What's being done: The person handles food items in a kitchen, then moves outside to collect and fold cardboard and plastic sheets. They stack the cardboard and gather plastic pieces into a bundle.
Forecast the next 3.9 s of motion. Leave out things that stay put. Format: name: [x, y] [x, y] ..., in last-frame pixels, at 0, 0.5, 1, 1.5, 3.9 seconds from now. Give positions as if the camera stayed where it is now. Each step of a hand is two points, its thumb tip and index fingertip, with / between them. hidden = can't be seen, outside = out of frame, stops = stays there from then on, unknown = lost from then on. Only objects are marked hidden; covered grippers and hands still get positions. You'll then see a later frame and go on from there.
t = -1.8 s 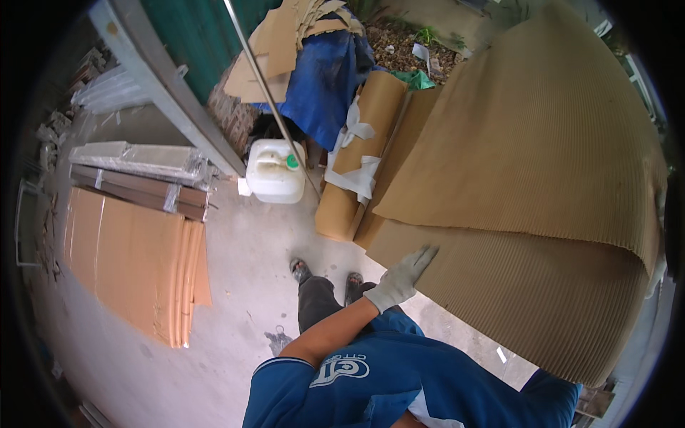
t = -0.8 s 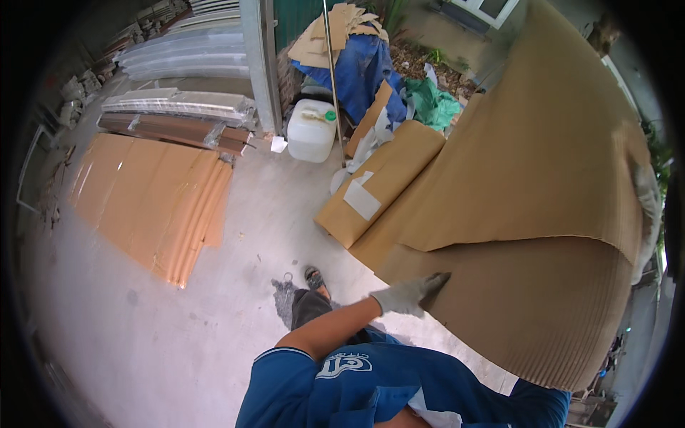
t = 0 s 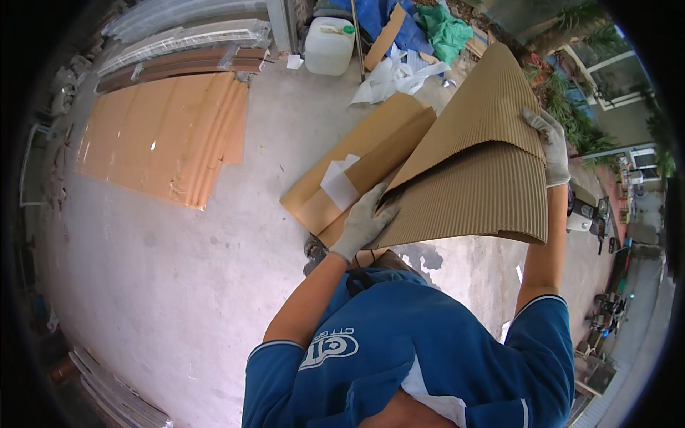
large corrugated cardboard sheet: [476, 160] [454, 160] [424, 161] [417, 152] [111, 191]
left hand: [397, 211]/[385, 183] [369, 203]/[371, 200] [373, 192]/[371, 191] [372, 175]/[367, 173] unknown
right hand: [529, 109]/[521, 102] [557, 190]/[545, 165] [407, 234]/[418, 195] [424, 198]/[418, 179] [439, 267]/[413, 244]

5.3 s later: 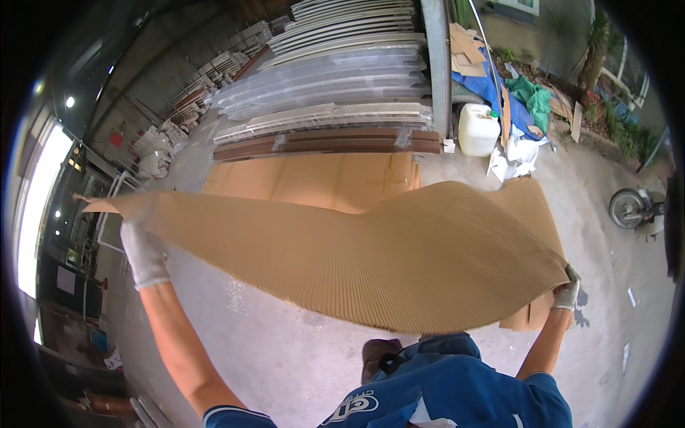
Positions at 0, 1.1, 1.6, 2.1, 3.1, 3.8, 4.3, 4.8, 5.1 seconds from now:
large corrugated cardboard sheet: [364, 257] [177, 125] [196, 136] [208, 157] [156, 143] [209, 159] [257, 182] [356, 190] [356, 190]
left hand: [144, 205]/[150, 197] [92, 91]/[90, 79] [115, 112]/[118, 106] [151, 92]/[157, 89] [96, 110]/[101, 101] [146, 191]/[149, 192] [163, 217]/[166, 222] [185, 235]/[188, 237] [206, 233]/[209, 235]
right hand: [568, 265]/[564, 261] [389, 278]/[394, 265] [274, 248]/[279, 244] [273, 268]/[273, 269] [246, 241]/[245, 236] [246, 209]/[244, 211] [248, 231]/[250, 237] [230, 237]/[236, 241] [251, 300]/[256, 305]

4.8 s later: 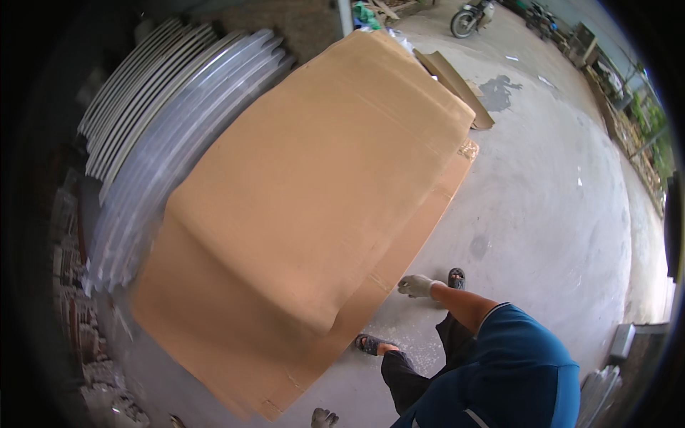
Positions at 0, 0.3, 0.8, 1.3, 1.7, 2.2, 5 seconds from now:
folded corrugated cardboard piece: [460, 88] [460, 88] [460, 88] [460, 88] [460, 88] [460, 88] outside
left hand: [320, 408]/[318, 407] [365, 345]/[362, 344] [436, 228]/[434, 231] [467, 107]/[463, 109] [489, 119]/[486, 122] [482, 103]/[478, 107] [398, 46]/[386, 50]
right hand: [398, 291]/[400, 287] [508, 255]/[506, 257] [565, 192]/[562, 194] [573, 185]/[570, 190] [557, 115]/[556, 119] [499, 91]/[501, 94] outside

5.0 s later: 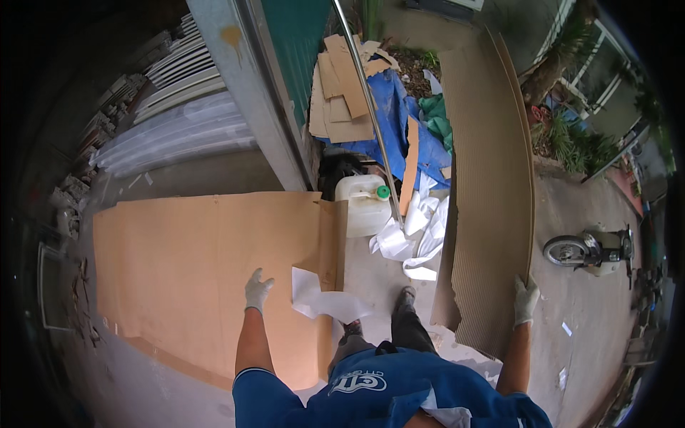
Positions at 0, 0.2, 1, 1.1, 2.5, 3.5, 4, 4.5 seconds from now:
folded corrugated cardboard piece: [487, 203] [475, 140] [361, 63] [361, 64] [382, 121] stops
bundle of white plastic foam sheets: [417, 230] [417, 230] [417, 230] [417, 230] [417, 230] [417, 229] [426, 251] [432, 245]
left hand: [271, 282]/[256, 270] [310, 305]/[300, 301] [328, 301]/[324, 302] [328, 301]/[324, 303] [415, 334]/[414, 338] [385, 246]/[374, 242] [414, 264]/[407, 263] [414, 258]/[407, 256]
right hand: [519, 279]/[521, 273] [517, 197]/[515, 192] [388, 34]/[387, 36] [385, 33]/[383, 35] [486, 326]/[479, 330] [416, 212]/[425, 201] [444, 273]/[453, 262] [420, 344]/[414, 364]

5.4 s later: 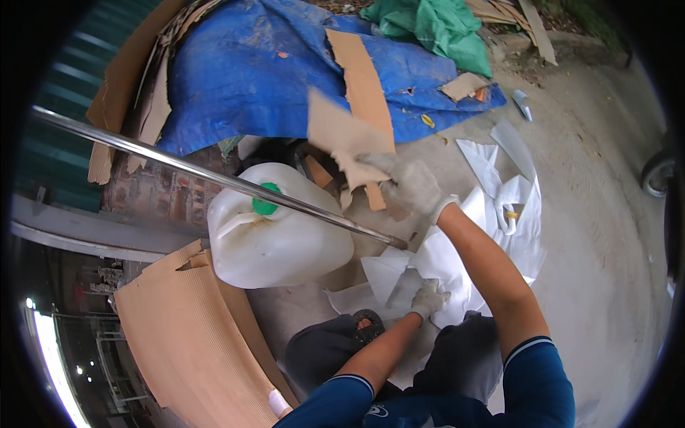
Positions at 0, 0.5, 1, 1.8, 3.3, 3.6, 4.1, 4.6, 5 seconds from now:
small cardboard scrap: [342, 134] [331, 169] stops
bundle of white plastic foam sheets: [471, 246] [465, 239] [465, 247] [476, 262] [410, 237] [423, 268] [447, 262] [371, 289] [363, 314]
left hand: [449, 293]/[438, 282] [441, 292]/[430, 285] [438, 292]/[404, 266] [429, 297]/[423, 291] [417, 228]/[402, 178] [432, 268]/[430, 218] [453, 261]/[456, 234] [377, 294]/[382, 273] [377, 314]/[374, 272]
right hand: [387, 180]/[367, 158] [336, 196]/[330, 153] [503, 241]/[518, 226] [494, 199]/[505, 181] [450, 296]/[440, 276] [431, 320]/[426, 316] [453, 215]/[447, 207] [436, 294]/[430, 275] [411, 303]/[403, 299]

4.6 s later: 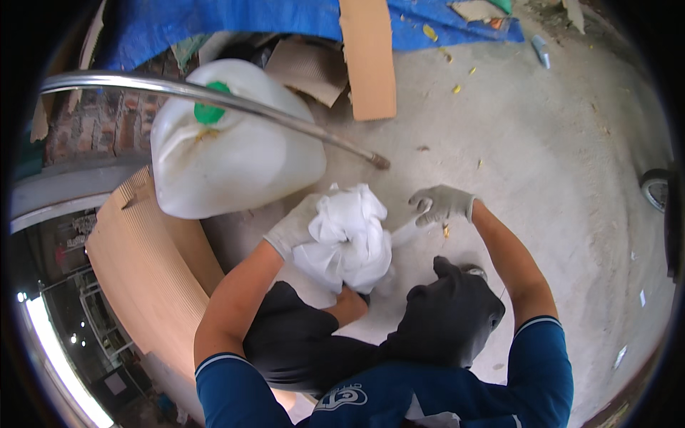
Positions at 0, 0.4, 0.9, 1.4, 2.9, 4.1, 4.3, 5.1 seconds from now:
small cardboard scrap: [308, 70] [308, 70] [308, 70] [308, 70] [377, 44] hidden hidden hidden
long narrow cardboard strip: [368, 56] [368, 56] [368, 56] [362, 3] outside hidden hidden hidden
bundle of white plastic foam sheets: [348, 238] [353, 256] [325, 246] [293, 226] [392, 258] [123, 413] outside outside
left hand: [352, 225]/[360, 198] [351, 250]/[349, 196] [326, 256]/[343, 205] [295, 269]/[317, 219] [393, 256]/[420, 221] [121, 416]/[116, 392] outside/[140, 424] outside
right hand: [420, 228]/[413, 203] [389, 233]/[380, 228] [388, 136]/[386, 105] [358, 87]/[374, 52] [447, 60]/[449, 60] unknown

